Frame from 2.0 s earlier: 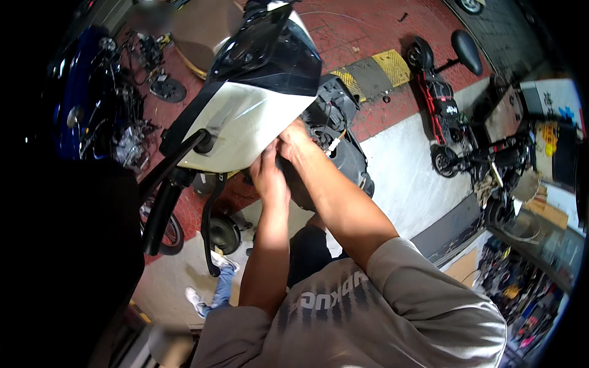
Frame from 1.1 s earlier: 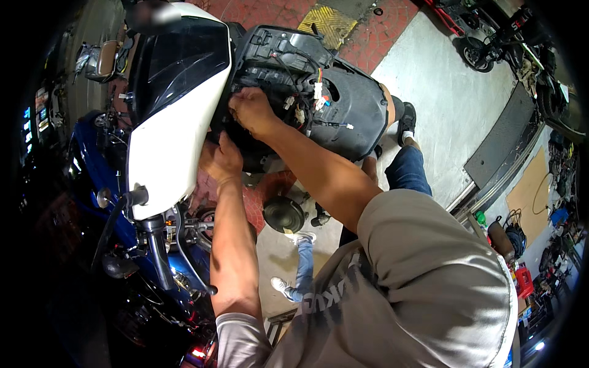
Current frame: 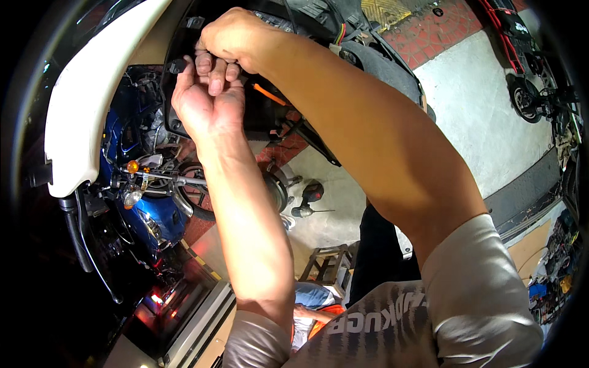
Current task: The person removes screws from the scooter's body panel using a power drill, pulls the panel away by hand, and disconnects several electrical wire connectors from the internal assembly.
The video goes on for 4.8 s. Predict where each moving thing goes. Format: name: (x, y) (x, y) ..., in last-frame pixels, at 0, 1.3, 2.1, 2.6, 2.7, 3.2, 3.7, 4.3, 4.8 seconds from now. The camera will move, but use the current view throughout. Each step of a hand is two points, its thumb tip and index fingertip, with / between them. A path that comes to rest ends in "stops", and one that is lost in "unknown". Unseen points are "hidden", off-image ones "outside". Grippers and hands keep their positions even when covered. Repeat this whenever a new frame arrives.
left hand: (188, 59)/(193, 60) (198, 52)/(202, 57) (199, 55)/(208, 48) (198, 50)/(199, 44) (210, 42)/(201, 35) (203, 42)/(206, 39) (192, 42)/(203, 51) (194, 47)/(207, 56) (263, 33)/(232, 27)
right hand: (201, 51)/(202, 62) (221, 49)/(210, 44) (209, 41)/(209, 39) (202, 30)/(214, 23) (212, 15)/(223, 14) (202, 41)/(216, 18) (229, 27)/(229, 17) (224, 23)/(237, 26) (335, 116)/(331, 102)

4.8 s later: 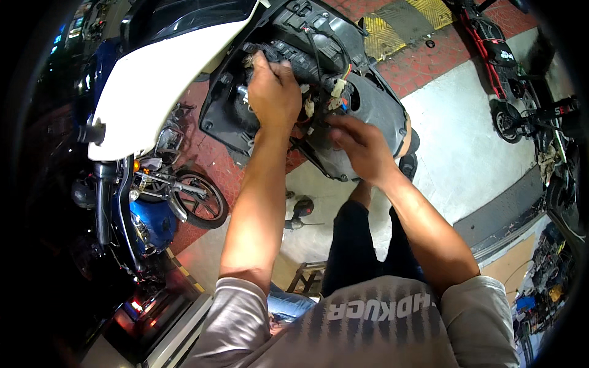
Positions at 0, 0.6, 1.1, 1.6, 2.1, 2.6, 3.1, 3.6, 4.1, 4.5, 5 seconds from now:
blue and silver cordless power drill: (300, 213) (300, 213) (300, 213) (300, 213) (300, 213) (298, 219) (292, 215) (322, 264) (404, 114) (390, 82) (391, 80)
left hand: (282, 65)/(257, 56) (302, 194)/(300, 193) (513, 197)/(506, 190) (289, 238)/(288, 242) (303, 255)/(308, 262) (297, 214)/(296, 223) (288, 219)/(277, 213) (303, 275)/(322, 248) (267, 54)/(283, 41) (254, 20)/(269, 9) (250, 21)/(263, 9)
right hand: (334, 135)/(330, 125) (433, 213)/(434, 208) (450, 267)/(447, 270) (433, 277)/(433, 271) (432, 192)/(434, 182) (358, 161)/(362, 162) (347, 175)/(348, 171) (311, 252)/(297, 236) (381, 137)/(381, 131) (361, 107)/(362, 97) (361, 104)/(365, 97)

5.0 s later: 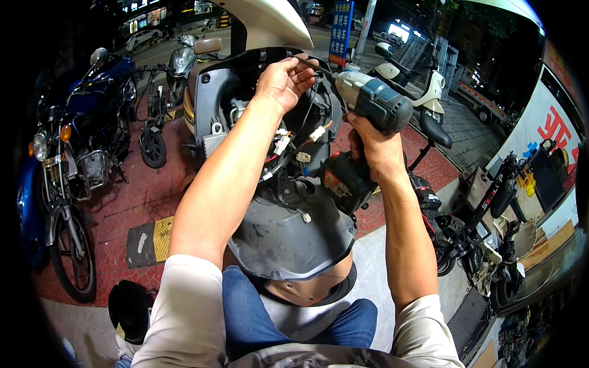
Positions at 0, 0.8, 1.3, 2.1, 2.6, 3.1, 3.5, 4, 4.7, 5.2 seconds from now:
blue and silver cordless power drill: (368, 124) (383, 110) (377, 130) (355, 117) (356, 116) (362, 96) (362, 106) (390, 154) (436, 277) (298, 329)
left hand: (293, 58)/(306, 56) (282, 55)/(295, 53) (284, 60)/(290, 60) (258, 56)/(273, 54) (259, 56)/(271, 54) (258, 53)/(270, 54) (262, 51)/(274, 52) (290, 70)/(304, 76) (280, 209)/(292, 213) (184, 268)/(184, 272)
right hand: (351, 116)/(350, 122) (359, 110)/(366, 110) (355, 130)/(362, 134) (329, 114)/(339, 120) (330, 112)/(339, 119) (335, 101)/(336, 76) (335, 113)/(339, 90) (367, 162)/(375, 148) (423, 290)/(417, 264) (288, 326)/(280, 320)

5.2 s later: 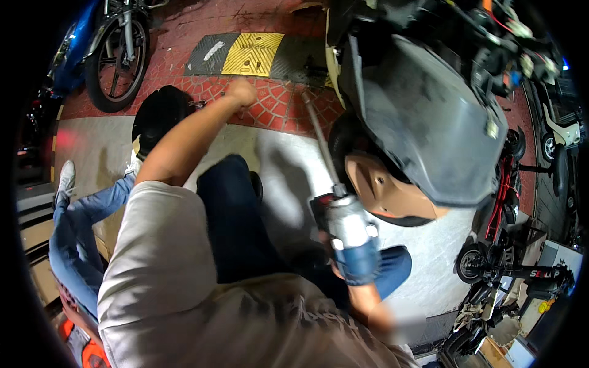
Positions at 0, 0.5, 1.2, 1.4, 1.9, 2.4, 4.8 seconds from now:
blue and silver cordless power drill: (346, 236) (323, 202) (269, 150) (249, 142) (261, 137) (263, 132) (283, 152)
left hand: (255, 89)/(251, 94) (321, 84)/(323, 87) (272, 107)/(276, 104) (264, 102)/(267, 105) (275, 101)/(269, 103) (280, 82)/(267, 86) (309, 78)/(308, 83)
right hand: (344, 229)/(337, 213) (296, 175)/(317, 163) (267, 151)/(279, 131) (260, 149)/(279, 122) (495, 217)/(540, 172) unknown

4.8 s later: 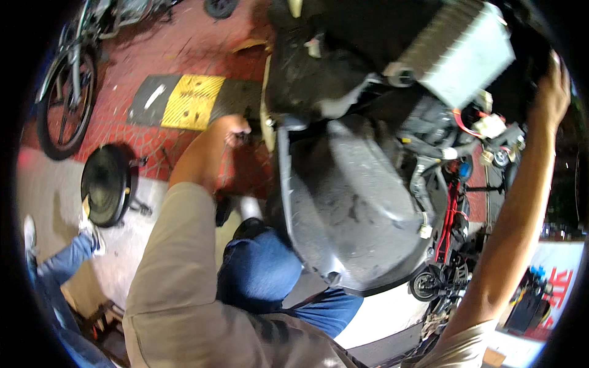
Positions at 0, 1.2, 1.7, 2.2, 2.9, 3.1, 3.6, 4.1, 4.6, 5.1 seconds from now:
blue and silver cordless power drill: (224, 210) (204, 201) (213, 205) (215, 209) (214, 211) (216, 210) (210, 206) (201, 196) (200, 189) (203, 184)
left hand: (246, 131)/(245, 135) (211, 174)/(213, 179) (219, 178)/(221, 182) (218, 181)/(218, 185) (218, 182)/(217, 186) (220, 181)/(217, 186) (213, 178)/(213, 183) (213, 173)/(212, 182) (212, 169)/(212, 178) (211, 167)/(211, 177)

